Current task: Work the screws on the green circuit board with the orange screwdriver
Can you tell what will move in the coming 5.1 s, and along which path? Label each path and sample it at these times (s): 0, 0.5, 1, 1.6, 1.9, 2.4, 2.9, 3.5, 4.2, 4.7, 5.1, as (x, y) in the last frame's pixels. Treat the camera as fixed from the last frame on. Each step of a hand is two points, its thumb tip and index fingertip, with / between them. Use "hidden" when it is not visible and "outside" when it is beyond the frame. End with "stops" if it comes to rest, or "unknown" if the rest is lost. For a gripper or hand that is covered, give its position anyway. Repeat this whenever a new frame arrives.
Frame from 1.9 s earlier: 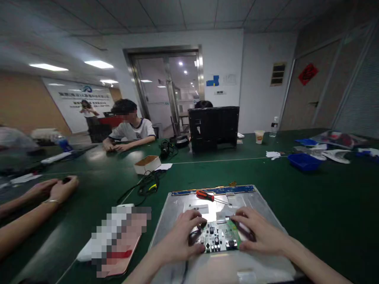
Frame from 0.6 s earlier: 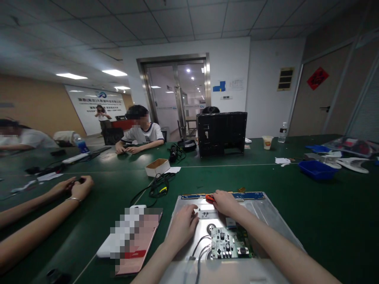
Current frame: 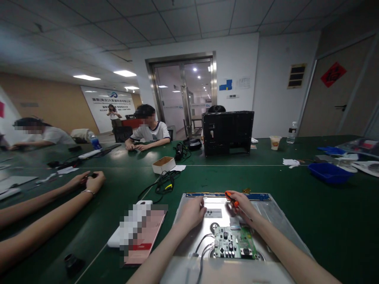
orange and black screwdriver: (236, 205) (236, 208) (236, 207) (231, 206) (229, 203) (229, 202) (229, 203) (229, 203) (225, 201) (220, 202) (214, 204)
left hand: (203, 208)/(203, 208) (210, 218)/(211, 223) (216, 225)/(217, 229) (217, 229)/(220, 232) (216, 229)/(219, 231) (216, 227)/(218, 229) (215, 225)/(216, 228) (216, 223)/(217, 228) (215, 228)/(218, 229) stops
right hand: (227, 194)/(225, 192) (228, 198)/(226, 193) (227, 196)/(226, 193) (228, 195)/(230, 191) (229, 192)/(233, 190) (230, 192)/(233, 189) (230, 192)/(233, 190) (230, 193)/(233, 189) (227, 191)/(229, 184) (220, 195)/(221, 180) (211, 202)/(206, 187)

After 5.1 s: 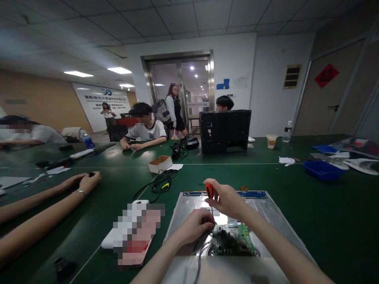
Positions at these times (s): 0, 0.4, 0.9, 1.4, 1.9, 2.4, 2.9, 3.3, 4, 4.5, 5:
right hand: (209, 200)/(204, 186) (209, 195)/(210, 191) (216, 201)/(203, 185) (214, 202)/(207, 195) (215, 200)/(203, 186) (213, 199)/(213, 197) (216, 200)/(208, 190) (211, 201)/(213, 199) (214, 202)/(210, 197) (210, 201)/(212, 199) (215, 203)/(208, 197)

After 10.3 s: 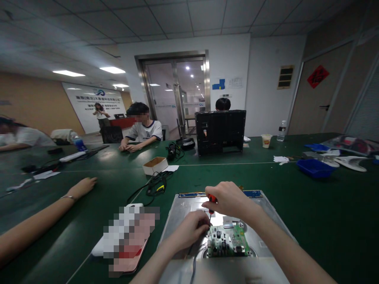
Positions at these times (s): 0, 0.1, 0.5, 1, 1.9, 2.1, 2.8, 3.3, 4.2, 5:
right hand: (204, 206)/(211, 201) (203, 205)/(211, 201) (211, 205)/(205, 200) (209, 208)/(207, 202) (206, 204)/(207, 199) (202, 207)/(209, 200) (205, 206)/(212, 201) (204, 203)/(214, 201) (214, 205)/(209, 201) (206, 208)/(209, 202)

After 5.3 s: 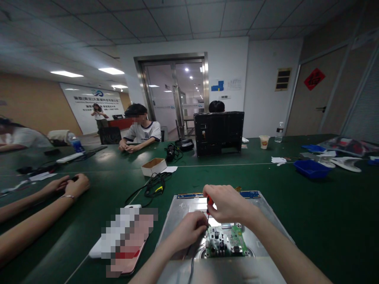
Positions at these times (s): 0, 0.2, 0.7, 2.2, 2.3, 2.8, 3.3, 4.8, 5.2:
right hand: (210, 208)/(207, 200) (210, 206)/(207, 201) (210, 206)/(204, 198) (205, 207)/(207, 203) (206, 211)/(203, 202) (200, 208)/(206, 201) (206, 207)/(205, 203) (204, 205)/(199, 201) (198, 203)/(206, 202)

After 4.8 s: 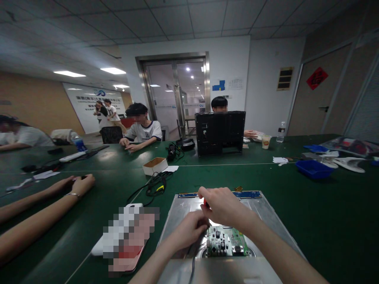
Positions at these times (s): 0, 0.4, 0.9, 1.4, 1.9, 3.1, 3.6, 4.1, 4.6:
right hand: (206, 205)/(201, 200) (199, 202)/(207, 202) (204, 204)/(205, 203) (207, 207)/(204, 203) (197, 203)/(207, 202) (202, 206)/(207, 203) (209, 208)/(205, 203) (206, 203)/(206, 200) (197, 212)/(205, 205)

